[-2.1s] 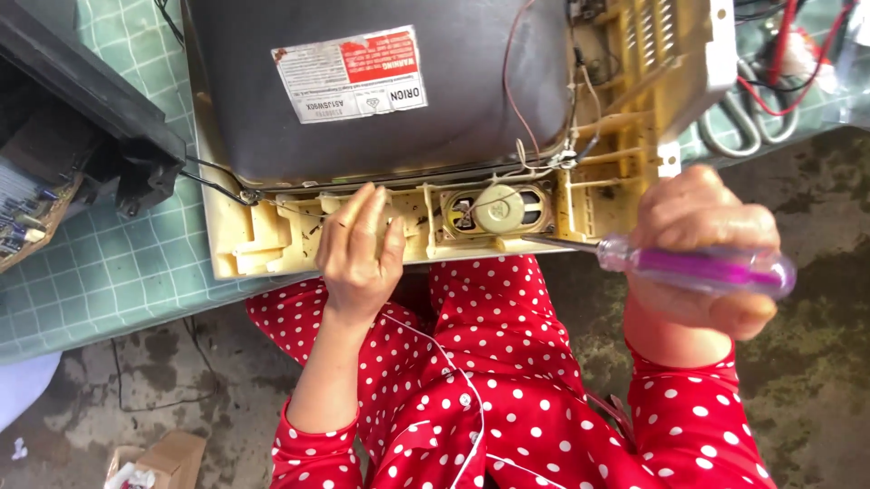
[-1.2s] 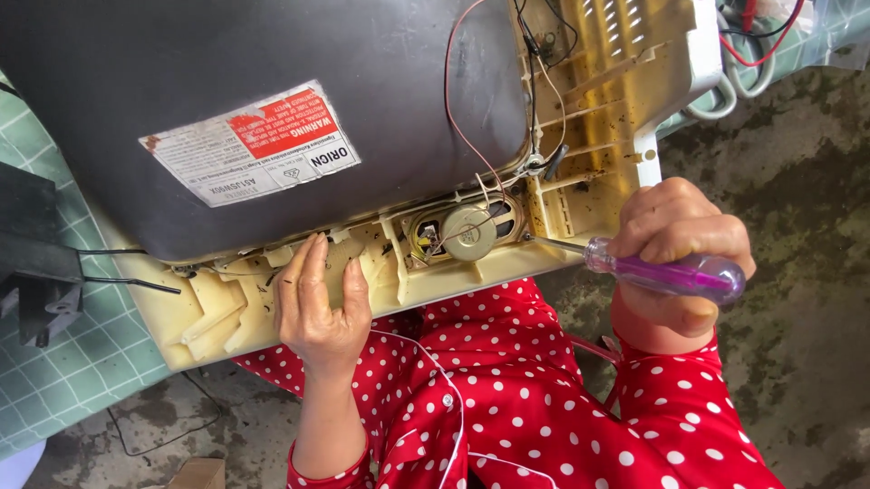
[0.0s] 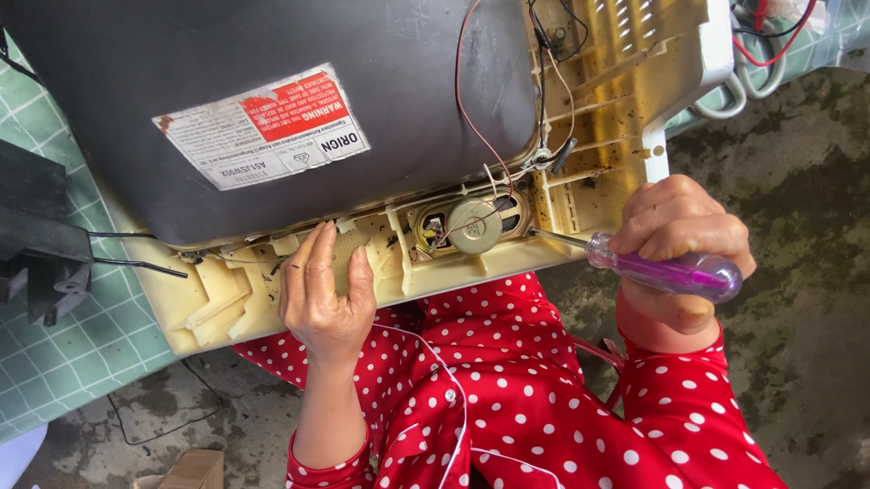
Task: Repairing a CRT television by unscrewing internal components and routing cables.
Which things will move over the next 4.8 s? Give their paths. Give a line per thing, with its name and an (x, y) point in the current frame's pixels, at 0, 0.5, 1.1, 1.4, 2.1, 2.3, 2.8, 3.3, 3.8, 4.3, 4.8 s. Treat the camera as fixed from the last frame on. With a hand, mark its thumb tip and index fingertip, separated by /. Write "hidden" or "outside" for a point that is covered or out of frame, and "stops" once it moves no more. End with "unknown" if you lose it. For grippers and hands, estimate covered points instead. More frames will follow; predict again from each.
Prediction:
purple-handled screwdriver: (642, 265) (646, 299) (652, 271) (671, 274) (664, 265) (661, 277) (654, 262) (627, 284) (637, 295) (628, 279) (615, 275)
left hand: (354, 246)/(329, 227) (355, 246)/(330, 228) (516, 231)/(530, 208) (509, 224)/(527, 199) (506, 223)/(524, 196) (516, 220)/(535, 195) (539, 226)/(562, 197) (581, 266)/(573, 237) (571, 263)/(579, 232) (566, 264)/(591, 223) (561, 266)/(585, 221)
right hand: (690, 313)/(646, 263) (652, 344)/(613, 291) (666, 299)/(650, 264) (723, 328)/(678, 278) (722, 317)/(675, 257) (647, 279)/(638, 279) (649, 293)/(646, 244) (595, 311)/(599, 267) (583, 321)/(602, 284) (614, 310)/(619, 264) (606, 312)/(598, 269)

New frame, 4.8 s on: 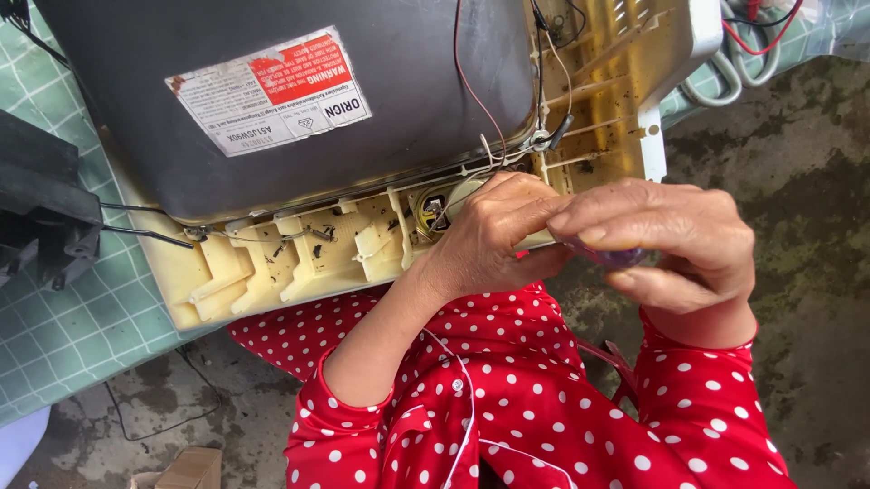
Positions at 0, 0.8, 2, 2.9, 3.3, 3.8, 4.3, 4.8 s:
purple-handled screwdriver: (609, 255) (594, 230) (599, 250) (593, 242) (589, 242) stops
right hand: (598, 290)/(590, 246) (562, 272)/(607, 212) (569, 286)/(590, 227) (568, 288)/(597, 224) (566, 285)/(598, 229) (557, 288)/(588, 220) (573, 299)/(586, 210) (573, 294)/(579, 206)

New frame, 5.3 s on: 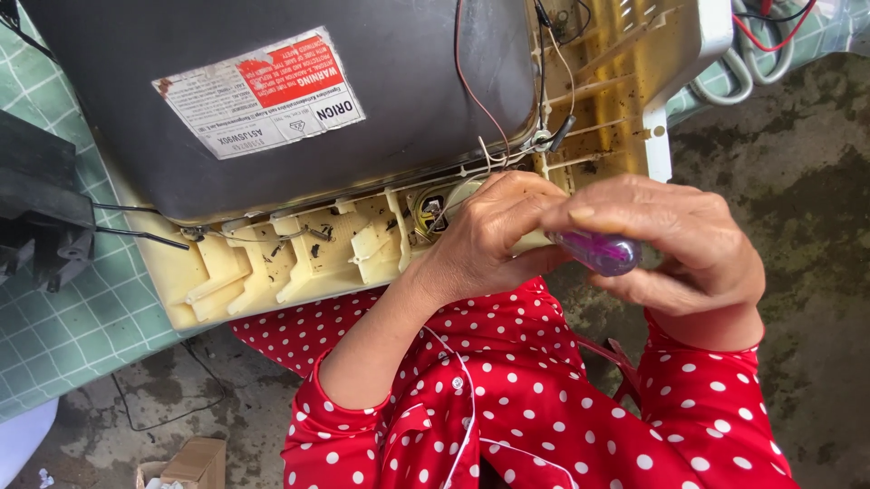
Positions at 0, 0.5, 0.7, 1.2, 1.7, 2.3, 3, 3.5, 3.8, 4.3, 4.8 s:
purple-handled screwdriver: (594, 250) (591, 246) (586, 237) (589, 239) (583, 240) (619, 259) (638, 273) (623, 257) (651, 227) (755, 220) (785, 231)
left hand: (567, 254)/(575, 212) (567, 251)/(575, 208) (565, 247)/(570, 201) (563, 245)/(572, 202) (577, 249)/(563, 219) (574, 253)/(560, 212) (496, 262)/(501, 254) stops
right hand: (588, 295)/(580, 223) (582, 288)/(581, 218) (562, 271)/(580, 212) (595, 276)/(589, 220) (577, 306)/(602, 258) (570, 313)/(582, 278) (583, 302)/(613, 293) (579, 294)/(600, 267) (741, 269)/(758, 258) (718, 217)/(731, 210) (751, 228)/(756, 218)

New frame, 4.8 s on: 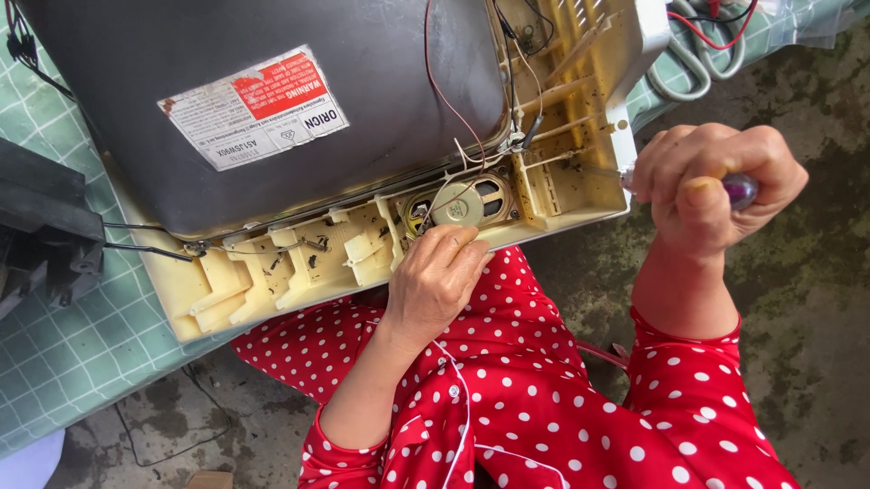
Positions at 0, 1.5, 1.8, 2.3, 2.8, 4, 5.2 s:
purple-handled screwdriver: (731, 190) (695, 269) (677, 299) (676, 326) (676, 339) (649, 319) (405, 244)
small dark screw: hidden (504, 272) (488, 286) (491, 298) (492, 298) (468, 310) (352, 232)
left hand: (484, 252)/(483, 245) (512, 281)/(512, 261) (499, 296)/(499, 273) (498, 308)/(501, 289) (501, 306)/(503, 288) (466, 286)/(446, 250) (354, 235)/(321, 214)
right hand: (700, 189)/(707, 183) outside/(860, 323) outside/(855, 365) outside outside (862, 377)/(830, 384) (465, 299)/(479, 288)

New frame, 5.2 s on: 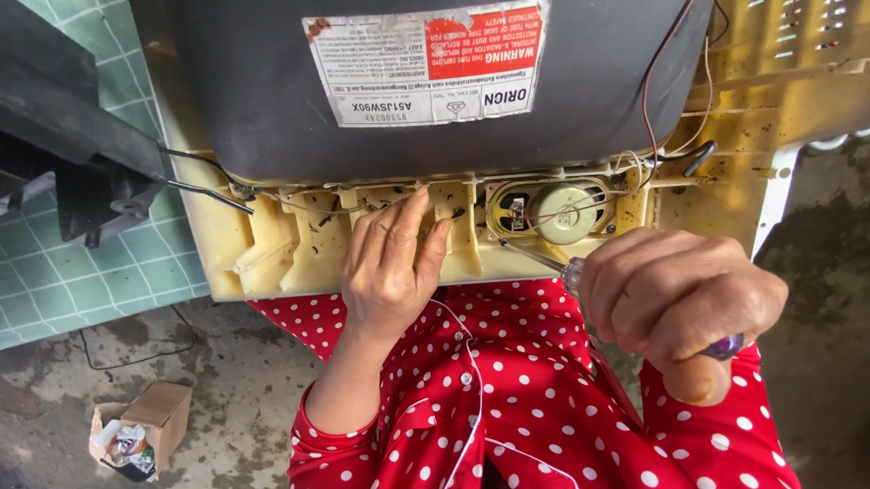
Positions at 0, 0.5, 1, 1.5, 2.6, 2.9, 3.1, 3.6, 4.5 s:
purple-handled screwdriver: (575, 274) (554, 268) (545, 267) (619, 332) (556, 323) (553, 322) (567, 344) (545, 321) (548, 329)
small dark screw: (503, 242) (491, 239) (484, 241) (487, 251) hidden hidden hidden hidden hidden
left hand: (439, 214)/(419, 188) (437, 215)/(417, 191) (438, 217)/(417, 193) (438, 216)/(416, 195) (542, 304)/(531, 269) (542, 299)/(538, 259) (535, 301)/(534, 262) (532, 299)/(538, 254) (532, 301)/(541, 254)
right hand: (693, 382)/(664, 349) (655, 360)/(640, 340) (636, 353)/(632, 332) (596, 368)/(580, 331) (538, 378)/(551, 312) (549, 363)/(559, 331) (577, 354)/(547, 327) (539, 350)/(544, 323) (552, 353)/(526, 315)

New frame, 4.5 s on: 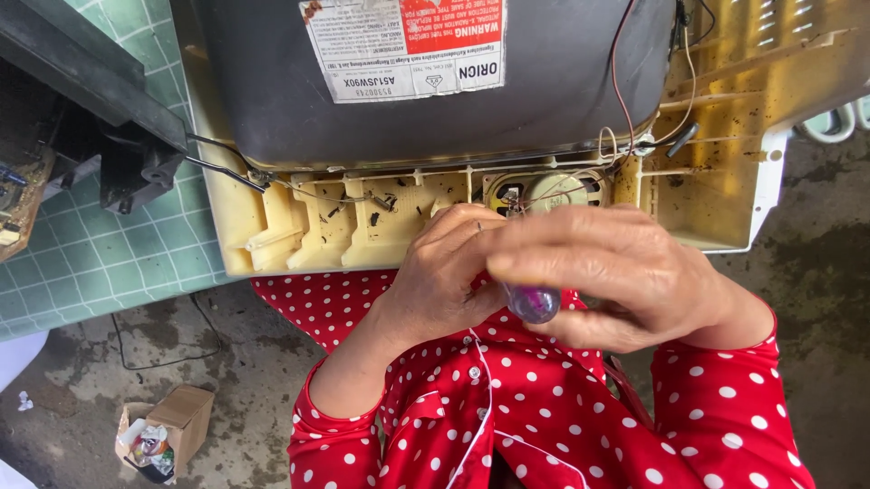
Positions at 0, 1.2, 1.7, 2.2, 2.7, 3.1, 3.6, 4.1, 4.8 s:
purple-handled screwdriver: (531, 299) (531, 296) (536, 277) (529, 274) (535, 297) (532, 288) (529, 277) stops
right hand: (532, 317)/(506, 276) (530, 313)/(506, 279) (517, 311)/(517, 267) (512, 313)/(500, 255) (534, 313)/(507, 281) (522, 319)/(503, 286) (504, 314)/(503, 258) (527, 313)/(491, 284) (515, 324)/(494, 262)

